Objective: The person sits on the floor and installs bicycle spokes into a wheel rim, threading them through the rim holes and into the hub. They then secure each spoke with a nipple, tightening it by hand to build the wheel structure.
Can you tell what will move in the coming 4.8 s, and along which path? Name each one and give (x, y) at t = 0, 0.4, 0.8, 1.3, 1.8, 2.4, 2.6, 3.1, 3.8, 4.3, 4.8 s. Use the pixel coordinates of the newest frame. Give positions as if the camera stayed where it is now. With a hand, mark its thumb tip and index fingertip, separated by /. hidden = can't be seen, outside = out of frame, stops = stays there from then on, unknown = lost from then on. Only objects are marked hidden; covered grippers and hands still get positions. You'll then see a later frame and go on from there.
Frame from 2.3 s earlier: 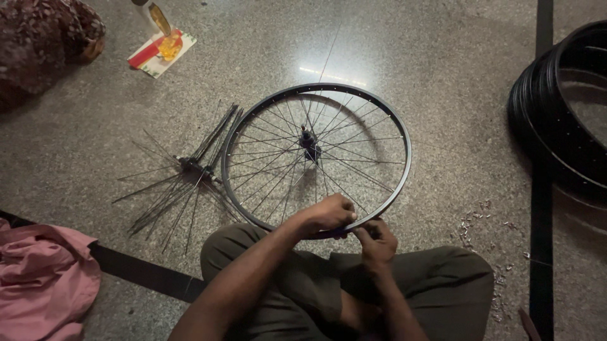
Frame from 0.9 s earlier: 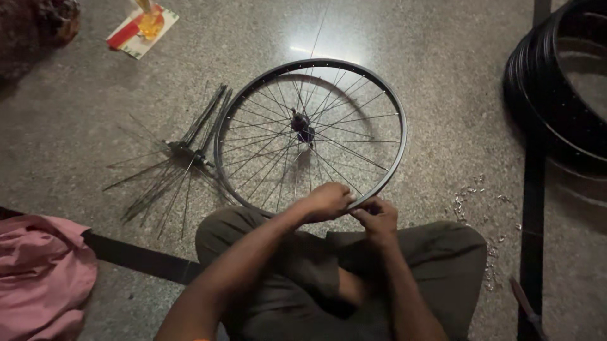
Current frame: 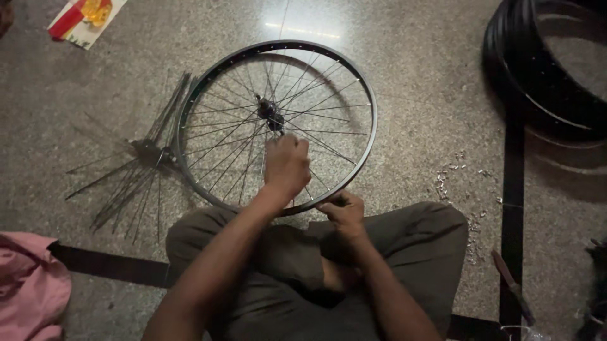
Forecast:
black spoked bicycle wheel: (276, 129) (275, 132) (279, 126) (275, 126) (269, 127) (262, 122) (264, 121) (264, 121) (268, 122) (268, 122) (263, 117)
left hand: (305, 159)/(304, 150) (312, 138)/(303, 138) (270, 113)/(276, 104) (182, 102)/(177, 90) (173, 89)/(174, 84) (180, 61)/(180, 53) (169, 101)/(163, 84) (177, 149)/(158, 131) (174, 123)/(164, 109) (173, 122)/(163, 108) (180, 154)/(157, 138)
right hand: (320, 205)/(324, 203) (316, 211)/(320, 208) (337, 207)/(339, 203) (342, 208)/(345, 205) (336, 209)/(340, 203) (334, 213)/(334, 207) (336, 212)/(336, 205) (337, 206)/(337, 203) (336, 201)/(334, 199) (335, 196)/(336, 193) (329, 197)/(329, 195)

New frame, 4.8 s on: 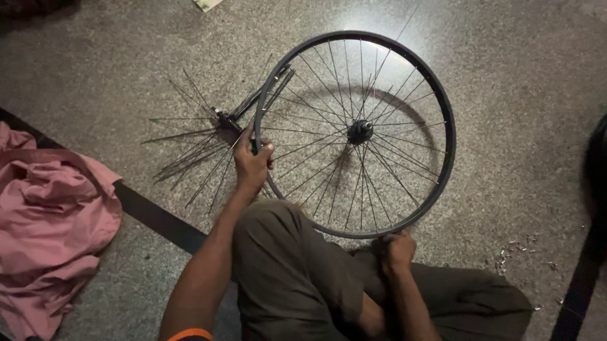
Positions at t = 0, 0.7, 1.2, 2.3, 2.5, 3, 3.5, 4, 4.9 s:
black spoked bicycle wheel: (355, 134) (357, 133) (358, 137) (381, 156) (378, 156) (381, 156) (386, 171) (410, 204) (410, 203)
left hand: (270, 147)/(254, 125) (261, 141)/(260, 129) (365, 211)/(371, 198) (397, 230)/(387, 231) (399, 232)/(389, 233) (400, 238)/(390, 238) (391, 259)/(385, 254) (395, 293)/(393, 283) (392, 297)/(388, 292)
right hand: (387, 231)/(389, 229) (392, 229)/(394, 230) (386, 242)/(389, 238) (415, 239)/(402, 249) (411, 241)/(398, 251) (440, 244)/(437, 245) (423, 205)/(437, 187) (452, 250)/(460, 261) (440, 269)/(447, 278)

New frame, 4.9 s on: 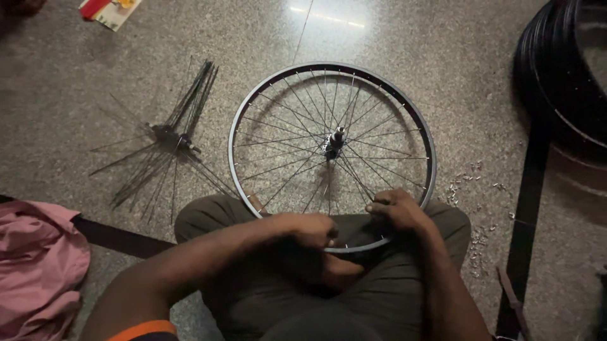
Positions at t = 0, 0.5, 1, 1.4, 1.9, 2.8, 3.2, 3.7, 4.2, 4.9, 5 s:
black spoked bicycle wheel: (332, 157) (331, 160) (323, 157) (292, 115) (288, 106) (293, 110) (288, 107) (296, 114) (300, 129) (290, 114) (289, 110)
left hand: (333, 247)/(332, 244) (336, 247)/(329, 243) (322, 256)/(320, 241) (301, 207)/(294, 200) (310, 146)/(307, 143) (315, 146)/(317, 138) (322, 139)/(323, 149) (319, 163)/(319, 157) (327, 208)/(321, 203) (348, 168)/(344, 171) (347, 169)/(343, 169)
right hand: (369, 209)/(379, 216) (369, 212)/(374, 216) (365, 199)/(375, 201) (335, 170)/(343, 176) (331, 147)/(337, 143) (329, 167)/(338, 178) (324, 173)/(326, 182) (331, 189)/(333, 195) (369, 177)/(366, 169) (358, 193)/(358, 189) (356, 191)/(357, 185)

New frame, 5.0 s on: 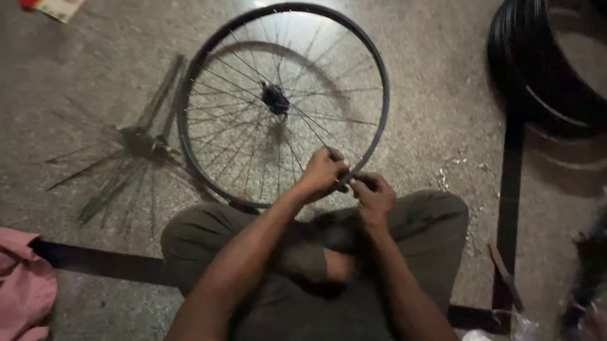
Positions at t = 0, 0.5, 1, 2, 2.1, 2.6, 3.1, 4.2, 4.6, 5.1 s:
left hand: (348, 162)/(343, 162) (343, 157)/(337, 159) (342, 160)/(335, 161) (340, 160)/(333, 166) (340, 162)/(334, 167) (337, 162)/(326, 167) (326, 179)/(322, 178) (332, 173)/(328, 171) (333, 168)/(328, 175) (336, 164)/(332, 167)
right hand: (356, 183)/(357, 178) (350, 176)/(353, 172) (346, 176)/(354, 173) (341, 174)/(343, 173) (342, 176)/(343, 173) (368, 165)/(364, 161) (366, 162)/(366, 159) (357, 171)/(356, 166) (342, 181)/(345, 176) (334, 184)/(337, 183)

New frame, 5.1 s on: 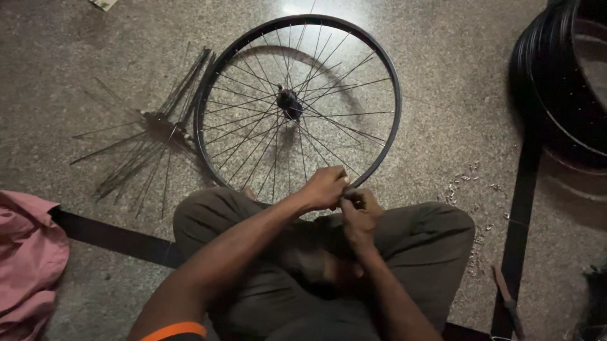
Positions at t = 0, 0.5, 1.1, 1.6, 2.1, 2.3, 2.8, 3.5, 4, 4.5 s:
black spoked bicycle wheel: (298, 112) (296, 114) (299, 120) (299, 119) (298, 118) (297, 117) (294, 118) (299, 126) (299, 121) (292, 109)
left hand: (350, 176)/(345, 180) (348, 181)/(344, 187) (351, 179)/(347, 186) (347, 185)/(337, 191) (343, 187)/(334, 190) (338, 191)/(334, 191) (331, 193)/(322, 193) (314, 210)/(307, 212) (300, 158)/(287, 153) (303, 123)/(308, 123)
right hand: (345, 196)/(348, 195) (350, 193)/(356, 190) (350, 194)/(353, 193) (345, 199)/(347, 194) (343, 199)/(345, 194) (376, 186)/(373, 185) (393, 180)/(392, 180) (385, 170)/(389, 167) (369, 176)/(373, 176) (352, 178)/(357, 180)

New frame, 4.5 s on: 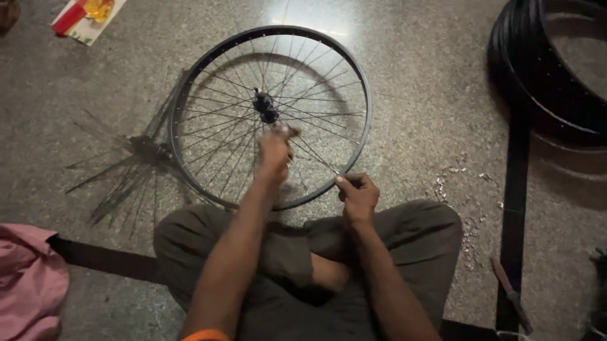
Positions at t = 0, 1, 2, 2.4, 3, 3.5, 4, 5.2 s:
black spoked bicycle wheel: (270, 117) (253, 130) (272, 122) (269, 123) (272, 132) (269, 129) (269, 130) (280, 127)
left hand: (285, 130)/(289, 130) (292, 192)/(284, 194) (327, 173)/(323, 172) (328, 171)/(322, 171) (325, 188)/(317, 183) (332, 179)/(327, 182) (332, 180)/(324, 184) (325, 191)/(314, 179)
right hand: (338, 180)/(342, 181) (335, 181)/(339, 180) (333, 195)/(336, 192) (333, 193)/(337, 190) (332, 196)/(339, 193) (336, 193)/(337, 187) (336, 193)/(336, 188) (368, 172)/(369, 168)

